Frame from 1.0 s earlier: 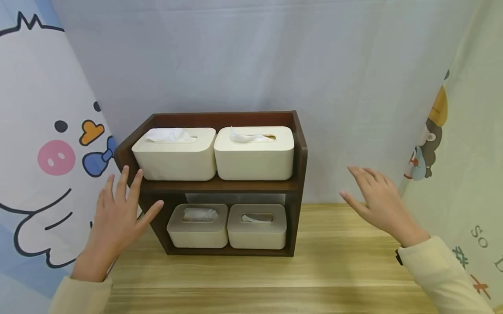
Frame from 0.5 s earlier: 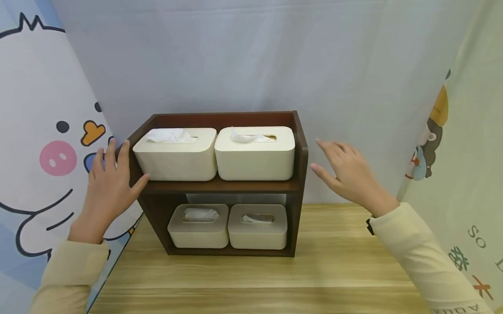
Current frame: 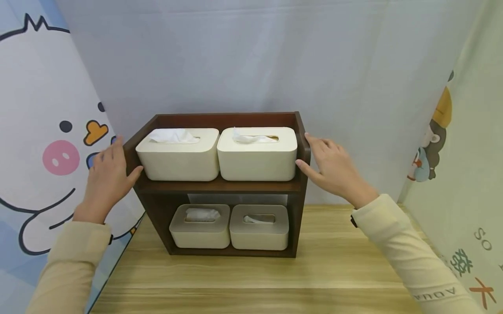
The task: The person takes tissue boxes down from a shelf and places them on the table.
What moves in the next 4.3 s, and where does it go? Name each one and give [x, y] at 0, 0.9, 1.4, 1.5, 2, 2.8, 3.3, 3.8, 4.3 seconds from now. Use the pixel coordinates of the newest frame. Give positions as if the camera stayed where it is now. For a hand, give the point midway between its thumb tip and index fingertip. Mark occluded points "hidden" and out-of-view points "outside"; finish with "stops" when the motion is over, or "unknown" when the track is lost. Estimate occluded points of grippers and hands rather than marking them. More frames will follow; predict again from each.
brown wooden two-tier shelf: [223, 184] [223, 184] [223, 184] [223, 184] [229, 184] [250, 183] [259, 183] stops
cream tissue box: [258, 154] [258, 154] [258, 154] [258, 154] [264, 154] [287, 152] [298, 151] stops
cream tissue box: [178, 154] [178, 154] [178, 154] [178, 154] [185, 155] [206, 153] [218, 153] stops
left hand: [134, 153] [134, 155] [134, 154] [134, 154] [140, 155] [162, 152] [174, 153] [175, 150] [178, 140]
right hand: [295, 149] [296, 148] [296, 148] [296, 148] [303, 148] [325, 147] [336, 146] [336, 145] [329, 142]

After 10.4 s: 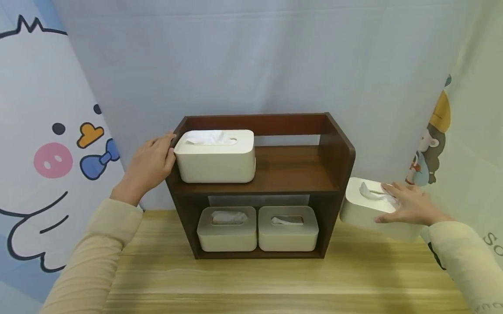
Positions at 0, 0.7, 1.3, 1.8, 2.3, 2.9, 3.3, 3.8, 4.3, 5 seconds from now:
cream tissue box: [383, 209] [373, 235] [370, 242] [368, 244] [366, 242] [366, 235] stops
right hand: [368, 199] [358, 225] [355, 231] [354, 234] [354, 233] [360, 228] [361, 219] [360, 187] [362, 149] [326, 129]

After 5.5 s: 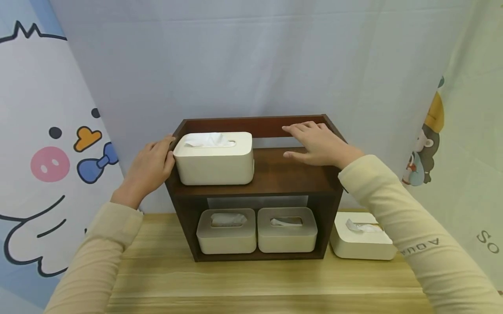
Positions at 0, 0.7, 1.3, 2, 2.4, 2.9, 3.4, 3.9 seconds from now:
cream tissue box: [214, 159] [214, 159] [214, 159] [215, 159] [215, 159] [218, 158] [229, 149] [253, 130]
right hand: [279, 142] [238, 143] [224, 146] [217, 150] [216, 151] [219, 151] [230, 141] [253, 123]

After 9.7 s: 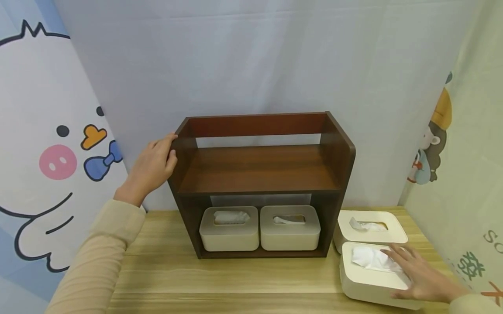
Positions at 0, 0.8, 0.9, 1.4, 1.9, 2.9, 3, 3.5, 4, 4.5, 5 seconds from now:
right hand: [373, 265] [380, 266] [378, 263] [358, 249] [321, 249] [282, 228] [282, 225] [279, 218] stops

